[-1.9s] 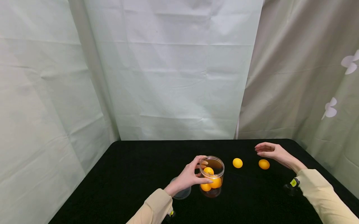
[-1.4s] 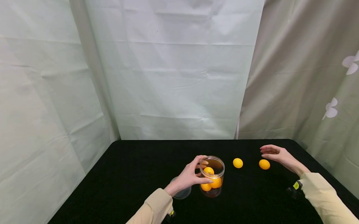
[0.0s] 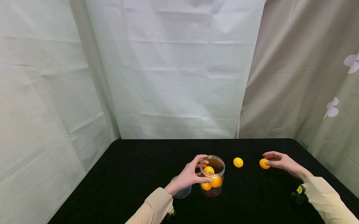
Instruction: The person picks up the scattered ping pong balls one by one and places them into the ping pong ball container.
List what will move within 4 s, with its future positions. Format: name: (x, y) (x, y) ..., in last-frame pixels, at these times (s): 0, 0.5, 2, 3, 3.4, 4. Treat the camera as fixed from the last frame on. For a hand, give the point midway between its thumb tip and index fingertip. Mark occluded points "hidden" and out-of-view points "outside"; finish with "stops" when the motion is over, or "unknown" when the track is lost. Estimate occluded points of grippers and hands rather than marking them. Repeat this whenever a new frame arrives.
orange ping pong ball: (265, 164) (264, 164) (263, 161) (257, 159) (254, 159) hidden
right hand: (260, 159) (260, 161) (258, 160) (252, 158) (249, 157) unknown

